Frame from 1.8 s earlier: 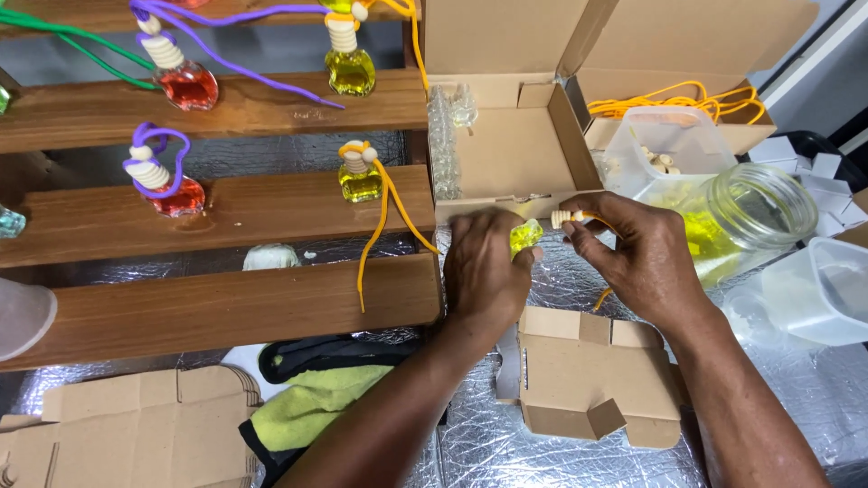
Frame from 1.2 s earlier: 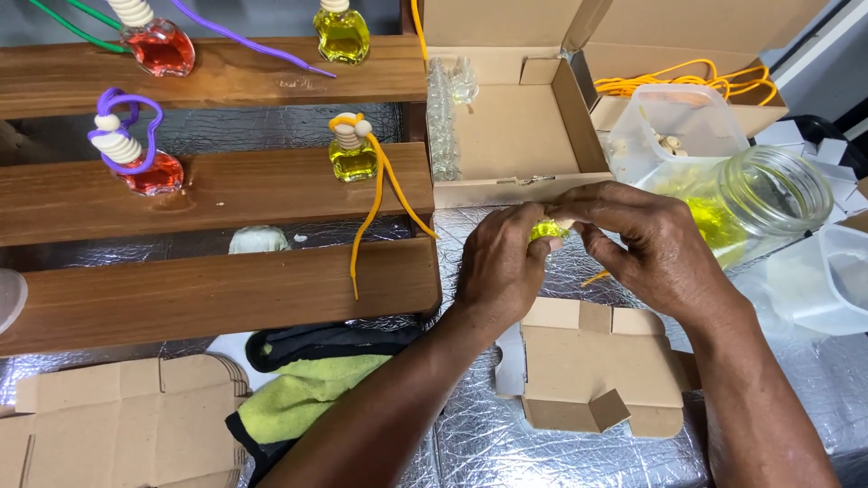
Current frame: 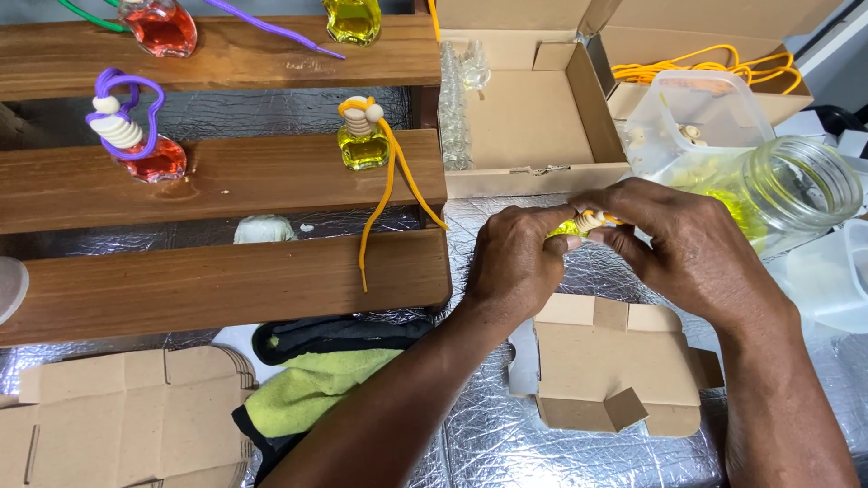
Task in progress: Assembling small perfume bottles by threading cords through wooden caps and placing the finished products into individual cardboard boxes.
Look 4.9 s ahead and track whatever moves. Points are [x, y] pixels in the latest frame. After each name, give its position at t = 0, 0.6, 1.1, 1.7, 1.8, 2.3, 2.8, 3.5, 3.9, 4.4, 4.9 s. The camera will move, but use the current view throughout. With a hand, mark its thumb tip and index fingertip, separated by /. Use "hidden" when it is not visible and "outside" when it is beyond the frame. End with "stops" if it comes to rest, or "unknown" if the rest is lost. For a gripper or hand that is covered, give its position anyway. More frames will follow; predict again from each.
small glass bottle of yellow perfume: [564, 229] [561, 232] [562, 230] [561, 231] [560, 230] [570, 222] [596, 221] [580, 219] [561, 211] [527, 217] [558, 231]
wooden cap with orange cord: [587, 221] [587, 224] [587, 222] [586, 222] [584, 222] [591, 208] [589, 196] [580, 199] [571, 196] [539, 205] [561, 212]
small folding cardboard box: [610, 363] [610, 363] [610, 363] [610, 363] [610, 363] [610, 363] [610, 363] [610, 363] [614, 371] [640, 369] [633, 354]
left hand: [570, 241]/[583, 205] [559, 241]/[578, 218] [570, 241]/[578, 218] [565, 241]/[576, 221] [564, 242]/[577, 218] [575, 231]/[578, 203] [590, 218]/[593, 191] [578, 226]/[575, 199] [572, 220]/[565, 193] [530, 230]/[527, 203] [529, 213]/[544, 190]
right hand: [595, 233]/[578, 201] [576, 251]/[597, 214] [595, 232]/[588, 210] [588, 236]/[587, 198] [582, 230]/[589, 220] [583, 216]/[587, 208] [602, 187]/[595, 204] [690, 259]/[667, 260] [623, 344]/[630, 311] [671, 350]/[681, 324] [661, 341]/[698, 313]

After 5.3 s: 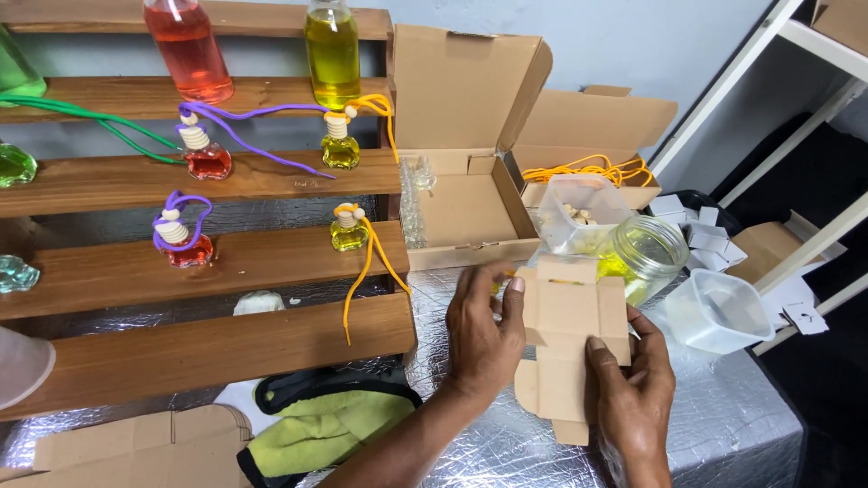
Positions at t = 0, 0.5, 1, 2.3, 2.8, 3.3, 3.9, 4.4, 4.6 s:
small folding cardboard box: [570, 339] [543, 336] [542, 348] [540, 364] [542, 368] [546, 375] [562, 365] stops
left hand: [515, 284]/[514, 271] [500, 267]/[520, 247] [514, 296]/[525, 248] [517, 302]/[536, 273] [528, 306]/[543, 279] [535, 311]/[555, 300] [555, 312]/[557, 270] [563, 322]/[563, 283] [570, 346]/[558, 281]
right hand: [595, 342]/[624, 308] [560, 340]/[592, 288] [580, 323]/[588, 304] [588, 331]/[593, 302] [591, 324]/[595, 299] [601, 329]/[602, 311] [577, 343]/[617, 293] [545, 351]/[604, 283] [562, 377]/[595, 288]

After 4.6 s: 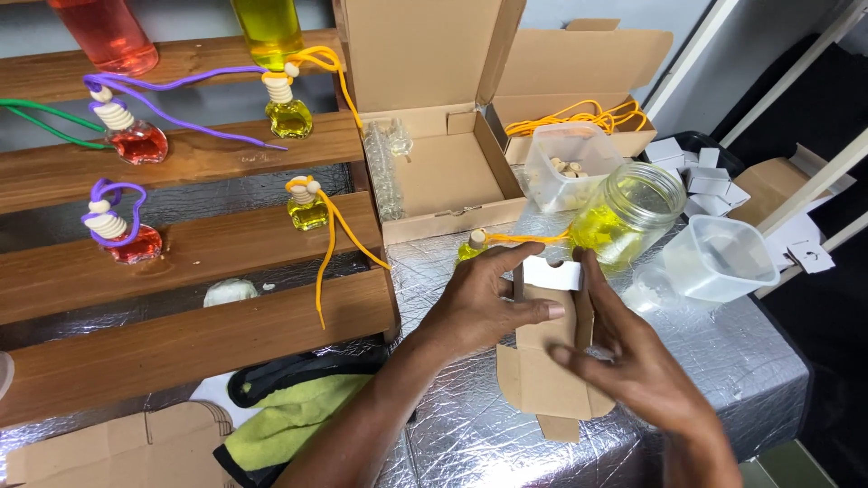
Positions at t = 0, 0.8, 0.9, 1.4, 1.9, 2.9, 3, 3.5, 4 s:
small glass bottle of yellow perfume: [471, 252] [471, 252] [471, 252] [471, 252] [471, 252] [468, 254] [466, 252] [573, 258] [541, 286]
wooden cap with orange cord: [477, 237] [477, 237] [477, 237] [477, 237] [477, 237] [478, 240] [475, 238] [598, 235] [562, 267]
small folding cardboard box: [549, 335] [567, 337] [571, 335] [561, 312] [574, 287] [558, 316] [555, 314] [579, 315] [569, 332]
left hand: [562, 314]/[548, 244] [581, 322]/[539, 252] [580, 320]/[538, 259] [566, 319]/[512, 285] [558, 289]/[526, 281] [520, 308]/[514, 280] [519, 308]/[517, 279] [531, 305]/[531, 277] [541, 310]/[540, 285]
right hand: [555, 346]/[588, 248] [574, 318]/[567, 250] [573, 315]/[568, 244] [549, 300]/[525, 253] [547, 329]/[575, 256] [481, 255]/[464, 234] [477, 247]/[465, 238] [596, 248]/[579, 240] [560, 276]/[550, 274]

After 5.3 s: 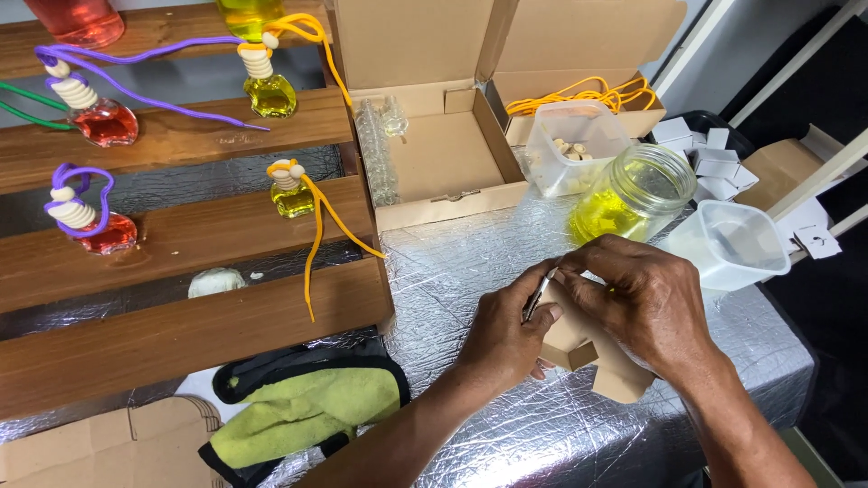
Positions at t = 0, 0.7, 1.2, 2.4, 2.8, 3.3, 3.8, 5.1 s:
wooden cap with orange cord: hidden [635, 255] [540, 268] [534, 280] [522, 276] [516, 271] [509, 266] [518, 272]
small folding cardboard box: [580, 336] [575, 317] [529, 284] [541, 282] [536, 281] [535, 271] stops
left hand: [558, 311]/[558, 258] [539, 295]/[546, 270] [506, 250]/[514, 260] [524, 259]/[517, 254] [514, 259]/[504, 256] [490, 252]/[499, 255] [483, 251]/[494, 254] [499, 253]/[499, 269]
right hand: [554, 278]/[562, 271] [593, 241]/[587, 256] [523, 281]/[535, 259] [569, 300]/[554, 258] [579, 285]/[580, 273] [526, 263]/[510, 248] [511, 273]/[497, 256] [531, 269]/[528, 270]

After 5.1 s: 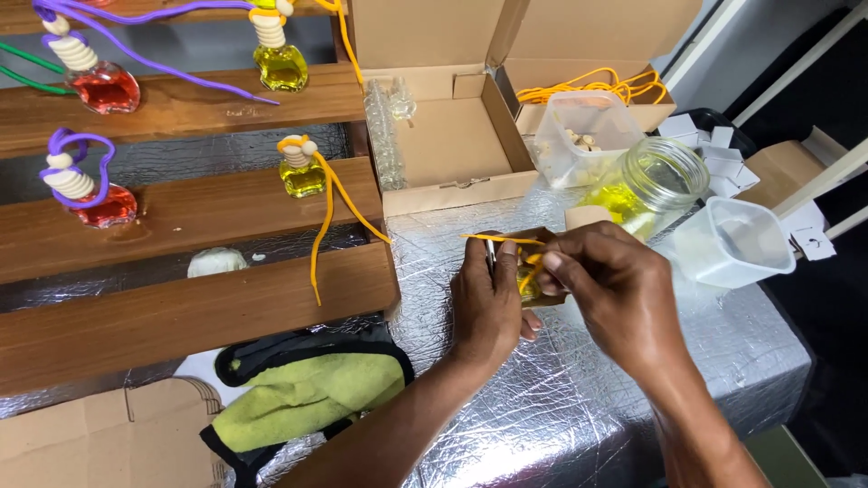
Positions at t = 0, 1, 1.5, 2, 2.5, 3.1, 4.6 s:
left hand: [512, 243]/[511, 259] [523, 254]/[521, 263] [514, 243]/[509, 243] [515, 243]/[509, 243] [513, 243]/[509, 241] [525, 242]/[513, 245] [522, 250]/[504, 242]
right hand: [546, 260]/[543, 260] [505, 244]/[498, 244] [540, 287]/[535, 283] [527, 315]/[522, 295] [535, 305]/[519, 289] [545, 325]/[520, 304] [563, 282]/[571, 250]

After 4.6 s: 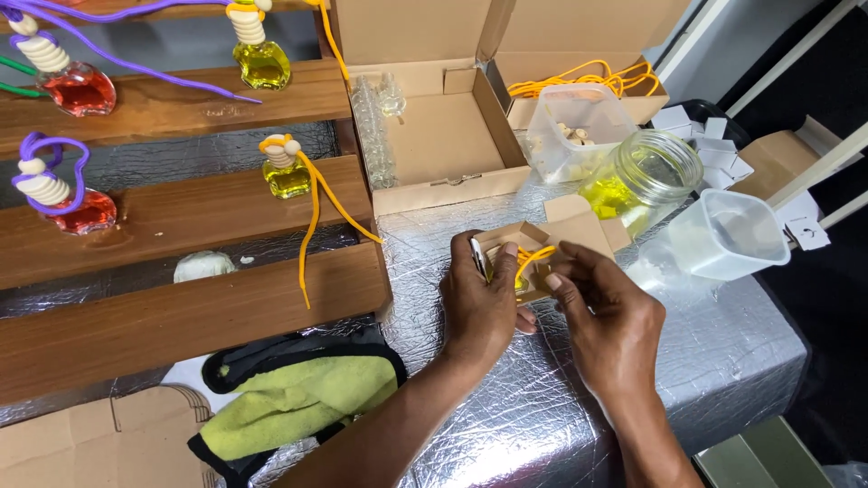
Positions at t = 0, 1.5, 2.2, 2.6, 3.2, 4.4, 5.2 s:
wooden cap with orange cord: [525, 258] [523, 273] [523, 264] [523, 258] [524, 259] [532, 268] [536, 274]
small folding cardboard box: [542, 255] [546, 254] [546, 256] [541, 264] [536, 267] [551, 272] [554, 274]
left hand: [513, 247]/[495, 239] [518, 242]/[504, 242] [526, 241]/[507, 242] [514, 251]/[501, 244] [516, 251]/[503, 245] [519, 256]/[507, 250] [526, 262]/[516, 253]
right hand: [555, 279]/[563, 246] [540, 287]/[524, 268] [537, 302]/[527, 283] [533, 278]/[570, 224] [557, 278]/[570, 246] [543, 339]/[570, 230] [550, 326]/[562, 231]

